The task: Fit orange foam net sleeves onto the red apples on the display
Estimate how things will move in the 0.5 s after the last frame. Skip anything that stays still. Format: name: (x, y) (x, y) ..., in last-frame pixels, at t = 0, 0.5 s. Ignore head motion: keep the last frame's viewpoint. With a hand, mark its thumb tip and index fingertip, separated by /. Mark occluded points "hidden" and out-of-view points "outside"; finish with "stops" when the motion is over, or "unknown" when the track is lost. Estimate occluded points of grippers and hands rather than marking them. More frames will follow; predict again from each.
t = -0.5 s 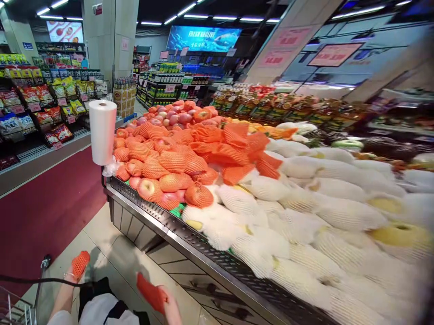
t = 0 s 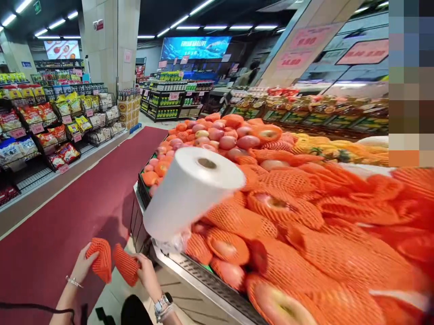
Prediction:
orange foam net sleeve: (126, 265) (130, 177)
orange foam net sleeve: (100, 258) (110, 173)
left hand: (99, 252)/(100, 245) (112, 163)/(117, 161)
right hand: (138, 270)/(127, 259) (131, 174)/(131, 172)

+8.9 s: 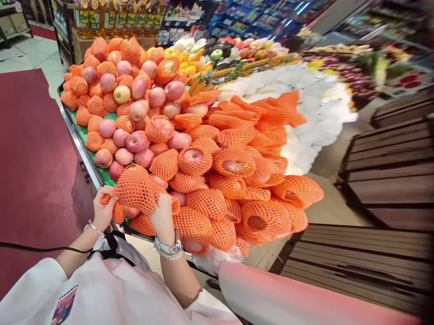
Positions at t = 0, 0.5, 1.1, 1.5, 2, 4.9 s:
orange foam net sleeve: (138, 188) (189, 195) (174, 205) stops
orange foam net sleeve: (114, 208) (153, 195) (118, 189) (140, 183) (144, 195) (136, 225)
red apple: (134, 185) (184, 194) (158, 199) stops
left hand: (117, 193)/(113, 196) (176, 182)/(174, 181) (97, 171)/(103, 174) (118, 181)/(119, 186) (130, 191)/(131, 194) (128, 212)/(129, 212)
right hand: (146, 194)/(140, 199) (189, 201)/(185, 201) (172, 221)/(166, 221) (147, 204)/(142, 198) (153, 194)/(155, 190) (147, 235)/(137, 228)

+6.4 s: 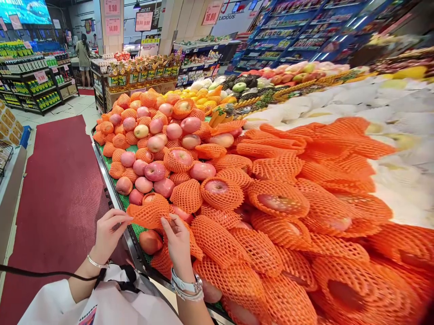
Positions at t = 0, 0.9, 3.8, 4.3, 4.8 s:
orange foam net sleeve: (149, 213) (138, 224) hidden (162, 244) (147, 245)
red apple: (151, 241) (151, 241) (144, 220) (152, 237) (141, 240)
left hand: (128, 218)/(133, 219) (126, 215)/(128, 212) (138, 216)/(140, 207) (153, 247)/(153, 221) (142, 235)/(136, 223)
right hand: (160, 217)/(162, 218) (149, 233)/(143, 243) unknown

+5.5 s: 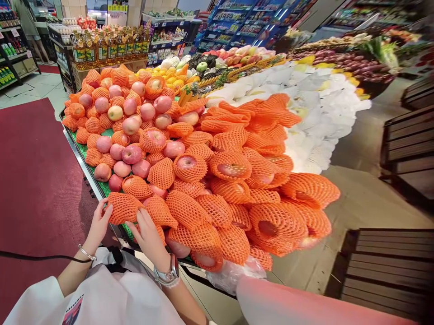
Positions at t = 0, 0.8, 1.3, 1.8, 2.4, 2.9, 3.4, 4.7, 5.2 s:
orange foam net sleeve: (124, 208) (130, 209) (126, 212) (127, 215) (131, 211) (128, 211) (132, 209) (130, 214) (130, 214)
orange foam net sleeve: (180, 129) (180, 129) (180, 129) (180, 129) (180, 129) (180, 129) (180, 129) hidden (151, 143)
red apple: (122, 208) (128, 209) (124, 212) (125, 214) (129, 211) (127, 210) (131, 209) (130, 214) (130, 214)
left hand: (112, 204)/(113, 200) (113, 206)/(114, 203) (117, 211)/(111, 204) (116, 223)/(114, 221) (128, 228)/(115, 208) (122, 217)/(110, 196) (124, 213)/(129, 201) (103, 218)/(105, 210) (116, 197)/(115, 187)
right hand: (126, 221)/(126, 212) (130, 222)/(137, 200) (124, 223)/(135, 212) (124, 226)/(132, 211) (141, 217)/(135, 216) (132, 217)/(133, 212) (123, 232)/(129, 215) unknown

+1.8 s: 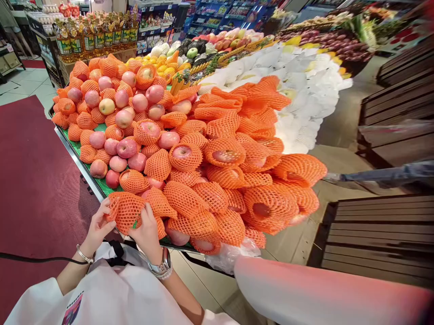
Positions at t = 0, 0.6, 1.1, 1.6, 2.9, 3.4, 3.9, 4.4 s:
orange foam net sleeve: (173, 119) (173, 119) (173, 119) (173, 119) hidden (146, 135) (123, 178) (118, 178)
red apple: (124, 210) (128, 207) (125, 206) (130, 204) (129, 210) stops
left hand: (116, 219)/(114, 217) (129, 223)/(114, 204) (122, 212)/(108, 193) (124, 208)/(127, 196) (103, 215)/(105, 207) (113, 194)/(112, 184) (113, 182)/(115, 173) (107, 179)/(102, 187)
right hand: (125, 222)/(131, 206) (140, 211)/(135, 211) (132, 212)/(132, 207) (124, 227)/(129, 210) unknown

